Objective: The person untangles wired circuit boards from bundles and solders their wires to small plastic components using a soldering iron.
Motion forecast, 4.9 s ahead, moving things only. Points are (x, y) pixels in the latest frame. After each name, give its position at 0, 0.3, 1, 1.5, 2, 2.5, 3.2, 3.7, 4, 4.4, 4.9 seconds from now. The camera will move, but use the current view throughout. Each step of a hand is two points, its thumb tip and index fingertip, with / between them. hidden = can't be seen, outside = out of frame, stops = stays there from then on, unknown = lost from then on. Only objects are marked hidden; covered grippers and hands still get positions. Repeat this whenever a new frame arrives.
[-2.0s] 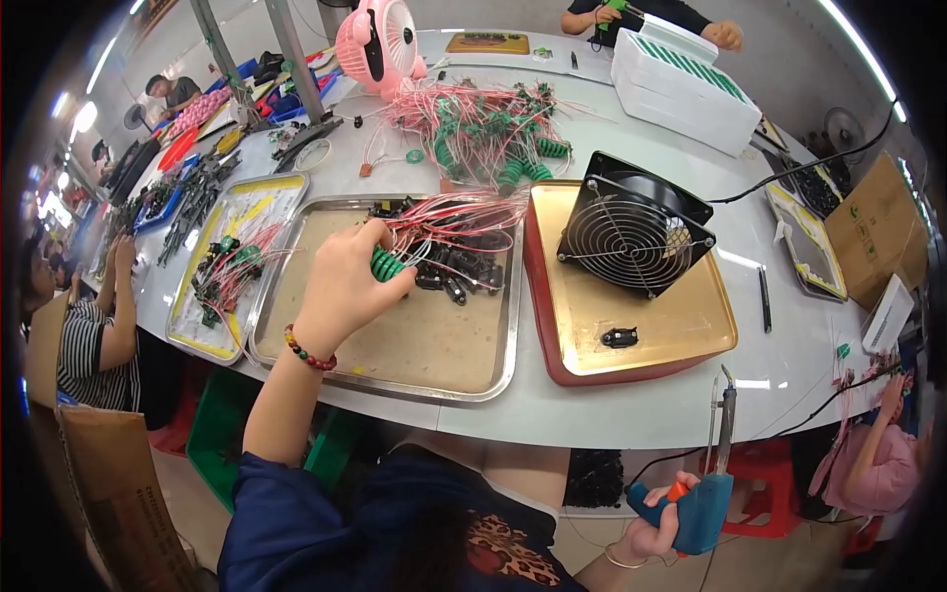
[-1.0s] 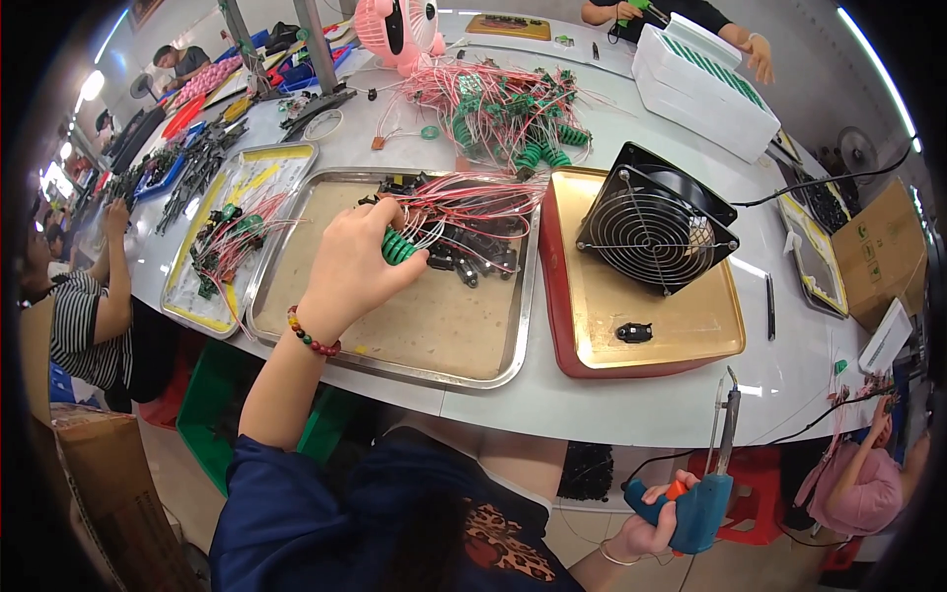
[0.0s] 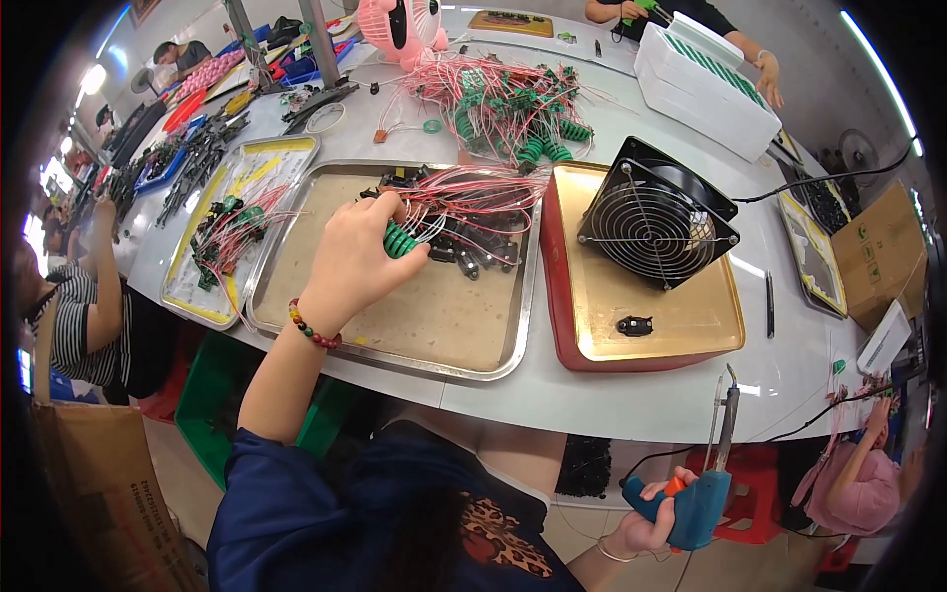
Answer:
blue soldering iron: (706, 493) (707, 492) (706, 493) (700, 492) (696, 485) (697, 490) (693, 491) stops
right hand: (666, 501)/(697, 470) (666, 499)/(695, 470) (666, 503)/(689, 468) (661, 503)/(688, 471) (662, 492)/(683, 467) (737, 130)/(743, 125) (664, 478)/(689, 446) (641, 499)/(672, 467) stops

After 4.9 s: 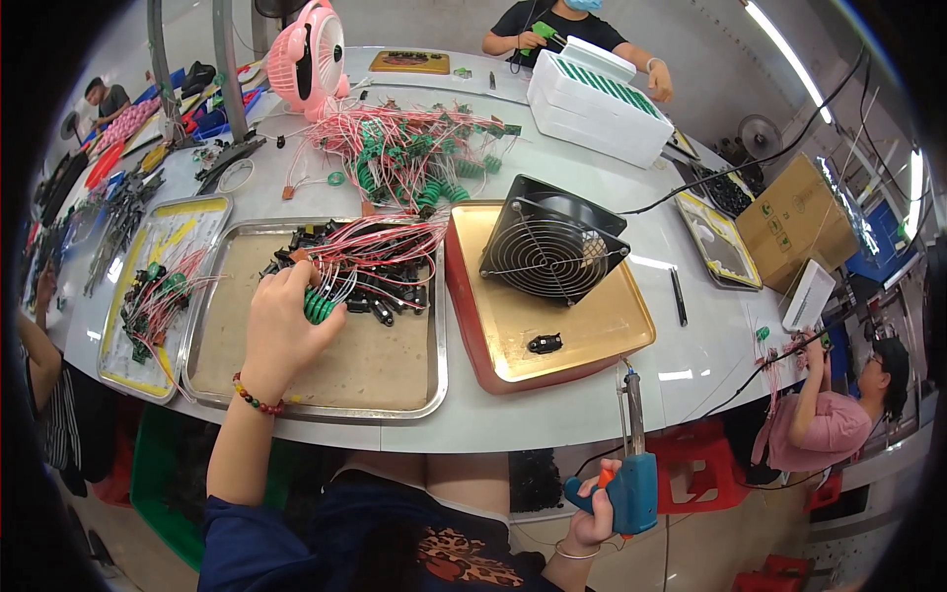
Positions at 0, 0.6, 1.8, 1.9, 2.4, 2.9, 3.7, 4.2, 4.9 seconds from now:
blue soldering iron: (636, 474) (633, 474) (631, 471) (631, 471) (633, 470) (631, 466) (607, 478) (616, 480) (634, 479)
right hand: (597, 493)/(615, 460) (595, 495)/(612, 461) (591, 491)/(610, 458) (592, 490)/(609, 457) (591, 490)/(610, 456) (591, 490)/(609, 454) (578, 488)/(599, 470) (582, 490)/(594, 466) (595, 497)/(614, 463)

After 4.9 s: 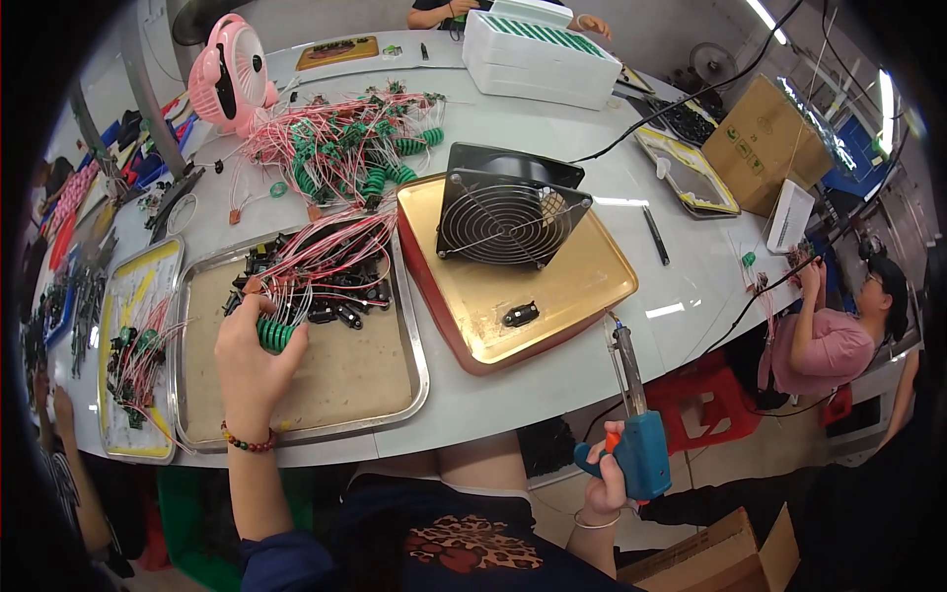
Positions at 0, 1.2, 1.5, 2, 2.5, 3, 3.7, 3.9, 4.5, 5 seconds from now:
blue soldering iron: (642, 435) (635, 430) (630, 432) (599, 423) (597, 422) (600, 425) (604, 426) (607, 433) (642, 432) (644, 431)
small bundle of wired green circuit boards: (306, 275) (303, 270) (312, 272) (332, 257) (347, 275) (306, 266) (302, 263) (301, 269) stops
left hand: (298, 331)/(270, 316) (299, 332)/(271, 317) (294, 334)/(266, 307) (317, 327)/(276, 285) (338, 320)/(310, 289) (283, 313)/(257, 270) (277, 316)/(254, 279) (288, 323)/(256, 276) (300, 330)/(271, 313) (300, 328)/(272, 314)
right hand: (605, 460)/(619, 422) (600, 456)/(613, 420) (594, 458)/(608, 420) (581, 446)/(601, 419) (577, 445)/(596, 418) (579, 447)/(599, 419) (580, 448)/(601, 421) (580, 451)/(597, 426) (605, 456)/(618, 418) (606, 455)/(622, 416)

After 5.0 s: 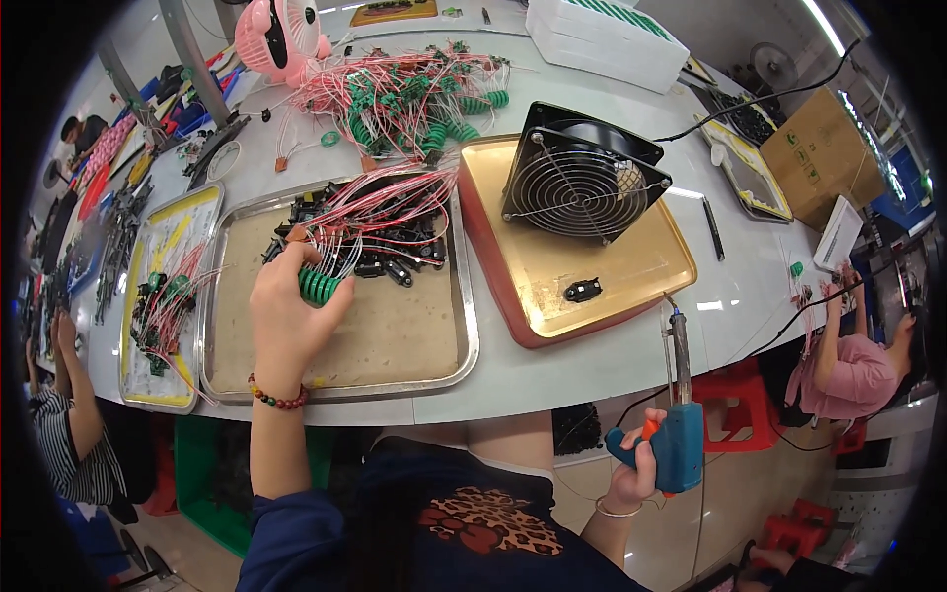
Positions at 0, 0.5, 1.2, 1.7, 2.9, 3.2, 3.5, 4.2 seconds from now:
small bundle of wired green circuit boards: (352, 226) (346, 224) (232, 59) (239, 186) (233, 229) stops
large tangle of wired green circuit boards: (397, 101) (397, 101) (397, 101) (397, 101) (397, 101) (397, 101) (397, 101) (417, 92)
left hand: (344, 281)/(315, 264) (327, 255)/(302, 226) (187, 35)/(181, 51) (252, 208)/(226, 208) (231, 278)/(225, 255) (236, 264)/(226, 240) (288, 166)/(290, 156) (386, 78)/(401, 95)
right hand: (640, 447)/(662, 409) (649, 445)/(670, 410) (654, 448)/(670, 416) (655, 443)/(670, 409) (656, 435)/(668, 402) stops

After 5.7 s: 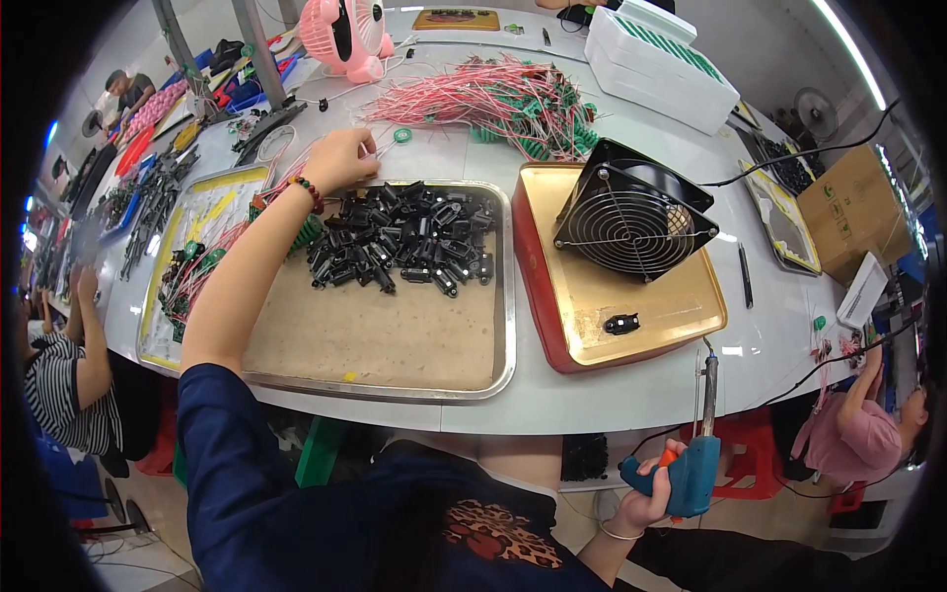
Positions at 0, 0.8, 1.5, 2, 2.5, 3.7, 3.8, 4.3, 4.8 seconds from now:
blue soldering iron: (697, 460) (698, 457) (695, 457) (696, 460) (696, 459) (694, 466) (693, 466) (697, 476) (694, 491)
single green circuit board with wires: (400, 136) (395, 152) (406, 159) (421, 154) (417, 42) outside outside (407, 26) (313, 73)
left hand: (371, 165)/(366, 156) (380, 106)/(381, 116) (368, 176)/(359, 176) (379, 155)/(385, 149) outside unknown
right hand: (660, 471)/(679, 442) (661, 468)/(680, 440) (657, 469)/(676, 441) (658, 471)/(677, 442) (658, 471)/(678, 442) (659, 477)/(677, 449) (657, 477)/(677, 448) (662, 487)/(686, 459) (661, 500)/(688, 474)

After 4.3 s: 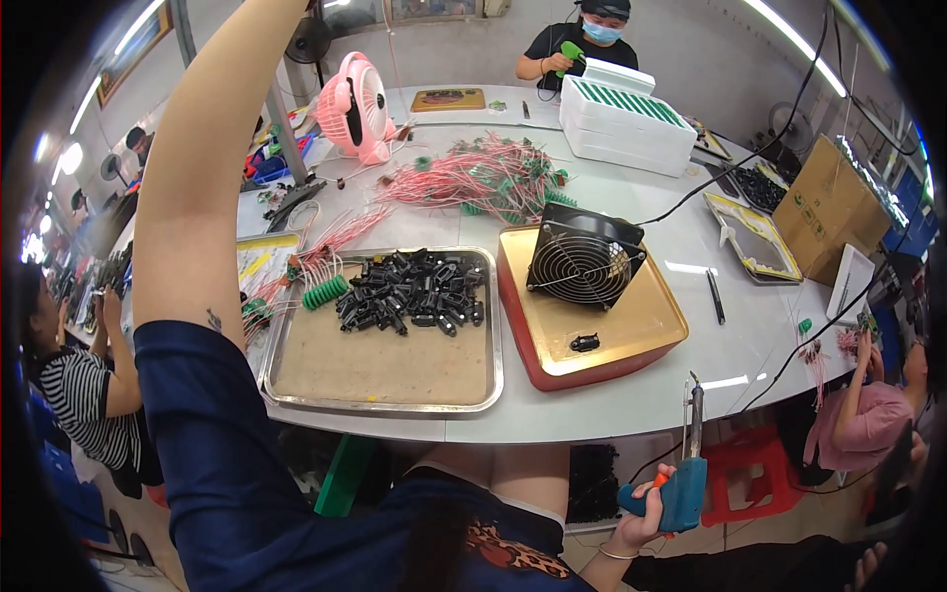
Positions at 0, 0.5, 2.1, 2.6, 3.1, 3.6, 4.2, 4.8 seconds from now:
blue soldering iron: (687, 478) (687, 494) (671, 509) (667, 525) (673, 526) (691, 515) (690, 520) (689, 504)
single green circuit board with wires: (405, 126) (340, 161) hidden outside outside outside outside (468, 140)
left hand: outside outside outside outside outside outside outside (458, 134)/(465, 124)
right hand: (653, 492)/(675, 466) (655, 505)/(680, 480) (645, 506)/(659, 487) (633, 528)/(653, 512) (640, 526)/(662, 509) (657, 523)/(682, 503) (654, 526)/(676, 509) (651, 516)/(676, 489)

